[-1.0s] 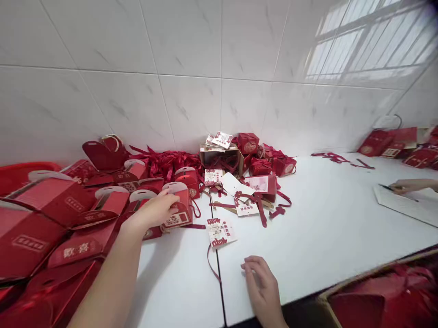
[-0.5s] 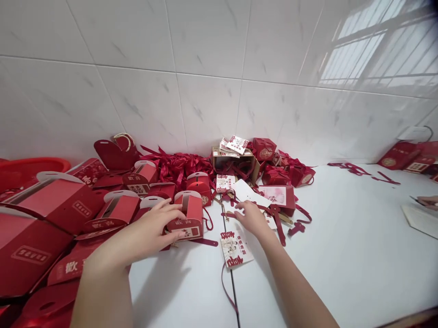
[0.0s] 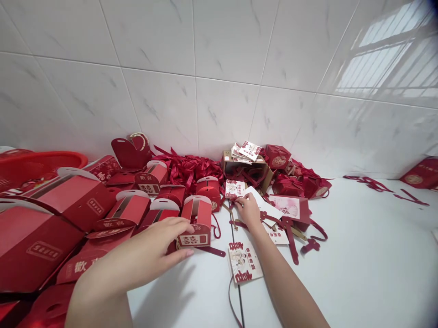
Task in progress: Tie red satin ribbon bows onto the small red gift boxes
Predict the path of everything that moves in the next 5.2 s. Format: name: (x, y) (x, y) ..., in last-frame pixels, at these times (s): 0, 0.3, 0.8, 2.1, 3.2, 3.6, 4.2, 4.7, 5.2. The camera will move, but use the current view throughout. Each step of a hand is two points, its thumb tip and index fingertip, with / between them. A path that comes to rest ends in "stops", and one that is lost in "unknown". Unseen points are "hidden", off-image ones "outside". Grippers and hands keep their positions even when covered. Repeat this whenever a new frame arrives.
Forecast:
small red gift box with cord handle: (195, 221) (193, 224) (194, 228) (194, 216) (194, 216) (194, 216) (194, 216) (194, 216) (169, 228)
red satin ribbon: hidden hidden hidden hidden hidden hidden hidden (196, 169) (241, 143)
dark red handle strap: (234, 201) (238, 199) (240, 198) (228, 221) (242, 254) (233, 245) (248, 215) (245, 212) (242, 209)
left hand: (191, 249)/(197, 231) (188, 251)/(193, 231) (187, 236)/(191, 221) (226, 223)/(225, 228) (235, 246)/(253, 242) (224, 234)/(232, 242) (170, 193)/(166, 180) (99, 195)/(90, 191) (169, 218)/(174, 209)
right hand: (237, 202)/(235, 202) (246, 197)/(244, 198) (258, 194)/(261, 195) (228, 235)/(231, 224) (251, 250)/(240, 260) (244, 239)/(231, 251) (260, 216)/(253, 215) (198, 168)/(200, 167) (257, 131)/(253, 127)

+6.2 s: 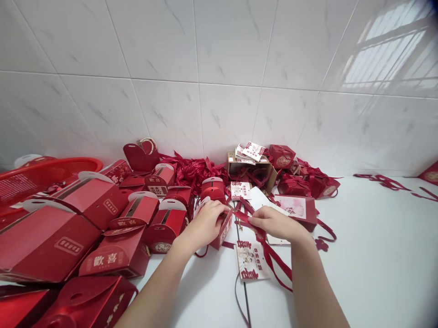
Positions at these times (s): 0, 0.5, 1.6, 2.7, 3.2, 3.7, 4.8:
small red gift box with cord handle: (219, 226) (220, 226) (219, 227) (214, 225) (218, 225) (225, 233) (225, 236)
red satin ribbon: (267, 248) (264, 246) (255, 247) (248, 226) (247, 222) (230, 224) (222, 221)
left hand: (221, 218)/(232, 216) (221, 219)/(232, 215) (218, 215)/(228, 215) (212, 202)/(203, 196) (218, 212)/(212, 198) (216, 220)/(219, 208) (220, 211)/(212, 218)
right hand: (248, 220)/(264, 229) (245, 224)/(257, 231) (235, 223)/(248, 230) (265, 206)/(260, 206) (276, 189)/(276, 191) (224, 203)/(226, 206) (216, 211)/(223, 222)

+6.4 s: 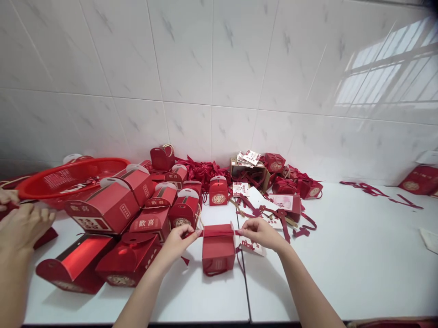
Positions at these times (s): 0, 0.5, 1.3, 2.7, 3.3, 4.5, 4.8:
small red gift box with cord handle: (218, 249) (218, 249) (218, 249) (218, 249) (218, 249) (232, 241) (217, 248)
red satin ribbon: (220, 233) (219, 232) (219, 232) (239, 213) (226, 206) (257, 232) (229, 229)
left hand: (203, 231)/(191, 241) (186, 247)/(182, 251) (178, 220)/(183, 214) (200, 186)/(212, 189) (225, 212)/(225, 216) (143, 255)/(147, 239) (197, 231)/(197, 229)
right hand: (238, 232)/(245, 239) (250, 234)/(254, 234) (264, 217)/(263, 218) (246, 187)/(241, 188) (227, 201)/(218, 203) (276, 241)/(275, 247) (265, 235)/(262, 236)

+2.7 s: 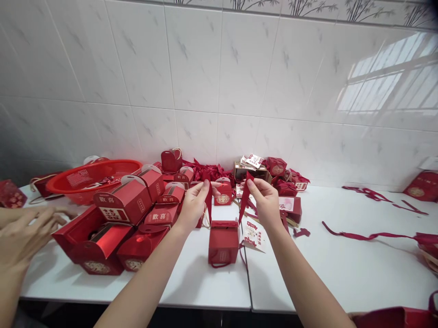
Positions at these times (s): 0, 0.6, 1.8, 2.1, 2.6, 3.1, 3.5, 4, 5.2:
small red gift box with cord handle: (224, 242) (224, 242) (236, 237) (222, 241) (221, 240) (220, 239) (216, 236) stops
red satin ribbon: (242, 204) (231, 198) (259, 229) (233, 223) (232, 222) (228, 227) (223, 219) (224, 227) (212, 231)
left hand: (210, 181)/(220, 184) (230, 203)/(231, 207) (159, 241)/(162, 228) (205, 222)/(205, 221) (203, 215)/(195, 226) (181, 222)/(181, 226) (223, 192)/(221, 197) (210, 217)/(212, 204) (212, 220)/(206, 225)
right hand: (249, 182)/(245, 183) (233, 193)/(225, 196) (276, 236)/(276, 243) (266, 229)/(264, 231) (265, 224)/(267, 233) (285, 230)/(285, 237) (263, 182)/(259, 186) (248, 191)/(253, 178) (220, 230)/(222, 220)

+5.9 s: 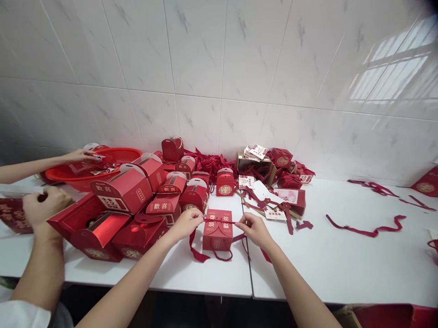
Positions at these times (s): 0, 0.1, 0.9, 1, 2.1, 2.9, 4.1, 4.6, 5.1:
small red gift box with cord handle: (218, 231) (218, 231) (218, 231) (218, 231) (218, 231) (218, 231) (220, 244) (216, 242) (214, 244)
left hand: (205, 219)/(199, 224) (205, 220)/(199, 225) (201, 177)/(204, 178) (202, 169)/(210, 174) (214, 217)/(209, 213) (218, 232)/(209, 230) (218, 219)/(219, 220) (209, 221)/(206, 217) (210, 222)/(200, 232)
right hand: (235, 223)/(241, 228) (236, 224)/(241, 229) (251, 179)/(243, 180) (246, 172)/(235, 175) (225, 222)/(231, 218) (225, 222)/(233, 223) (229, 225)/(229, 227) (223, 221)/(221, 225) (220, 224)/(217, 226)

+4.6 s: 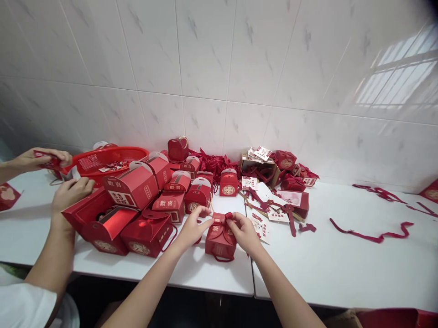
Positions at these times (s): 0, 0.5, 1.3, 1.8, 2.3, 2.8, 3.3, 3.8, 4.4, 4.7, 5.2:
red satin ribbon: (223, 221) (219, 221) (222, 221) (222, 223) (225, 221) (228, 230) (228, 240) stops
left hand: (214, 218)/(211, 215) (215, 220)/(205, 229) (222, 221)/(222, 221) (219, 222)/(220, 223) (218, 223)/(222, 224) (223, 225)/(224, 230) (222, 227)/(224, 231) (216, 224)/(213, 228) (215, 229)/(218, 229) (216, 231)/(216, 232) (221, 228)/(211, 227)
right hand: (228, 219)/(225, 223) (224, 222)/(221, 224) (226, 218)/(229, 229) (226, 220)/(222, 222) (226, 225)/(224, 230) (230, 225)/(222, 229) (234, 236)/(235, 225) (235, 233)/(220, 237) (234, 234)/(221, 241) stops

